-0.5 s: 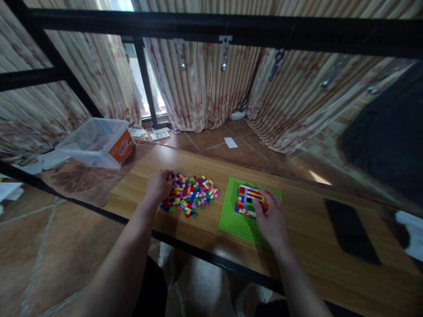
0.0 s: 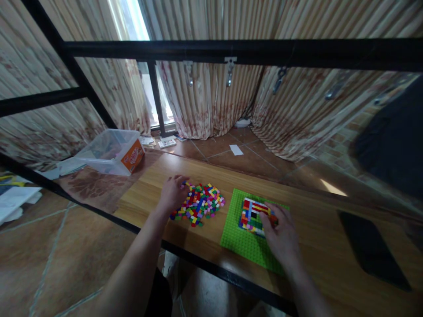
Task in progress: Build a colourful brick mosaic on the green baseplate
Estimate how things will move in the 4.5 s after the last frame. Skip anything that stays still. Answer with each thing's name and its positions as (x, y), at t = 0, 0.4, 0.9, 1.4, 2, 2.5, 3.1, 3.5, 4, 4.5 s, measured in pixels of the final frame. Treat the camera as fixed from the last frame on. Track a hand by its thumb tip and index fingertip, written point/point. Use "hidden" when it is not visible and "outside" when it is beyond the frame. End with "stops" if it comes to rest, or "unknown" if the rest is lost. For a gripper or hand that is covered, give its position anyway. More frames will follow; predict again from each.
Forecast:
small green brick: hidden hidden (237, 209) (250, 208) (242, 209) (238, 222) hidden hidden hidden hidden
left hand: (186, 186)/(190, 180) (198, 190)/(202, 186) (241, 213)/(247, 206) (252, 216)/(248, 202) (242, 213)/(243, 207) (234, 228)/(243, 231) (234, 235)/(242, 237) (233, 232)/(242, 233) (233, 220)/(240, 215) (242, 225)/(247, 215)
right hand: (263, 212)/(264, 204) (262, 212)/(263, 205) (256, 209)/(252, 202) (253, 211)/(249, 209) (255, 214)/(249, 215) (243, 222)/(239, 224) (246, 226)/(242, 225) (247, 228)/(241, 224) (277, 208)/(271, 200) (284, 209)/(272, 209)

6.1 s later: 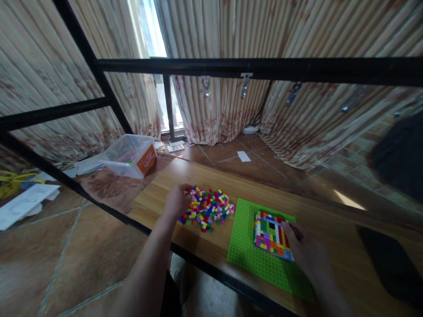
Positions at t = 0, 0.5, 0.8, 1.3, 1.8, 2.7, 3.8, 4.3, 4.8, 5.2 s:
small yellow brick: hidden hidden hidden hidden hidden hidden (222, 187) (254, 206) (259, 212) (256, 217)
left hand: (189, 195)/(193, 191) (178, 198)/(182, 196) (184, 198)/(187, 197) (200, 197)/(205, 193) (208, 202)/(208, 197) (219, 196)/(219, 186) (223, 191)/(223, 183) (253, 208)/(248, 198) (263, 214)/(259, 214) (260, 214)/(257, 216)
right hand: (284, 223)/(284, 227) (284, 223)/(283, 227) (284, 223)/(284, 227) (284, 223)/(284, 226) (284, 223)/(283, 226) (285, 223)/(283, 226) (290, 220)/(286, 224) (255, 215)/(254, 210) (260, 213)/(255, 210) (258, 217)/(255, 214)

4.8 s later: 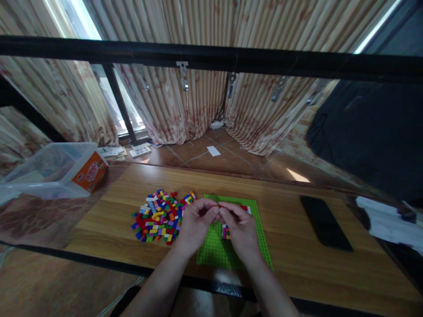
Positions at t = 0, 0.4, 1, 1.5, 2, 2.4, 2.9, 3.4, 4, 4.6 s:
long yellow brick: hidden hidden hidden hidden hidden (193, 202) (171, 196) (160, 205) (164, 205) hidden
left hand: (222, 209)/(219, 209) (219, 210)/(218, 213) (158, 212)/(166, 212) (161, 212)/(167, 213) (163, 211)/(168, 213) (164, 212)/(168, 212) (170, 205)/(173, 204) (168, 205)/(169, 211) (165, 205)/(165, 206) (168, 201)/(168, 203)
right hand: (220, 209)/(217, 206) (219, 212)/(217, 210) (181, 218)/(178, 218) (192, 200)/(183, 197) (198, 207)/(187, 202) (195, 206)/(189, 203) (172, 197)/(175, 192) (162, 205)/(168, 206) (178, 207)/(173, 207) (166, 200)/(167, 202)

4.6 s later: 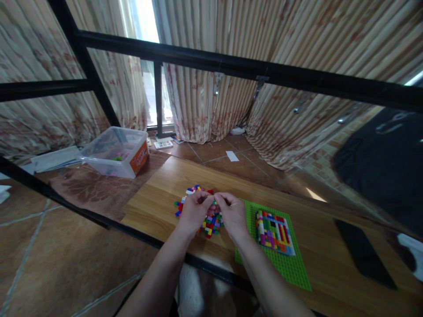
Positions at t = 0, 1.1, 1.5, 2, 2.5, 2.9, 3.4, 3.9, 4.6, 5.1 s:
left hand: (217, 196)/(214, 198) (211, 197)/(210, 203) (208, 198)/(209, 202) (215, 197)/(216, 202) (214, 197)/(215, 199) (209, 200)/(211, 204) (206, 207)/(212, 208) (199, 199)/(206, 199) (193, 194)/(199, 194) (213, 196)/(211, 202)
right hand: (216, 195)/(212, 197) (217, 198)/(214, 198) (217, 204)/(211, 205) (212, 196)/(209, 196) (212, 197)/(210, 197) (221, 196)/(219, 197) (230, 201)/(224, 199) (236, 206)/(229, 202) (223, 194)/(220, 196) (211, 200)/(210, 198)

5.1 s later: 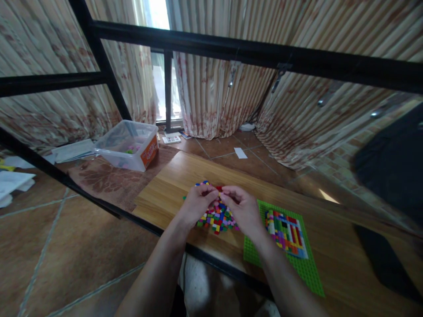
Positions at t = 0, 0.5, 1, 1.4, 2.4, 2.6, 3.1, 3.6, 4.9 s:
left hand: (223, 192)/(221, 197) (222, 192)/(218, 201) (216, 196)/(218, 195) (224, 198)/(222, 199) (190, 190)/(197, 188) (185, 188)/(190, 187) (182, 195)/(188, 194) (186, 197)/(194, 199) (190, 196)/(198, 193)
right hand: (221, 195)/(219, 193) (222, 195)/(221, 197) (223, 202)/(219, 200) (221, 196)/(219, 197) (211, 193)/(206, 193) (205, 194)/(200, 193) (201, 197)/(199, 198) (207, 196)/(203, 198) (233, 197)/(231, 199)

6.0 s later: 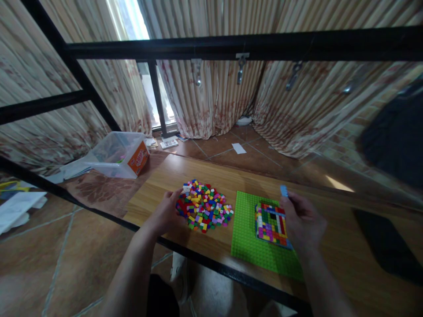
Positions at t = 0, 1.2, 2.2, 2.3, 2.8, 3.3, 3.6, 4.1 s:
green baseplate with brick mosaic: (268, 232) (271, 231) (277, 232) stops
light blue brick: (284, 191) (282, 199) (277, 202) (276, 203) (277, 204) (273, 204) stops
left hand: (185, 221)/(184, 191) (253, 207)/(258, 194) (263, 199)/(267, 201) (263, 200)/(267, 201) (264, 201)/(268, 206) (263, 203)/(269, 209) (267, 203)/(270, 201) (216, 184)/(219, 181)
right hand: (284, 198)/(284, 194) (281, 203)/(271, 200) (272, 203)/(265, 202) (272, 203)/(265, 202) (270, 205)/(265, 204) (272, 207)/(266, 206) (276, 204)/(272, 202) (276, 202)/(273, 202)

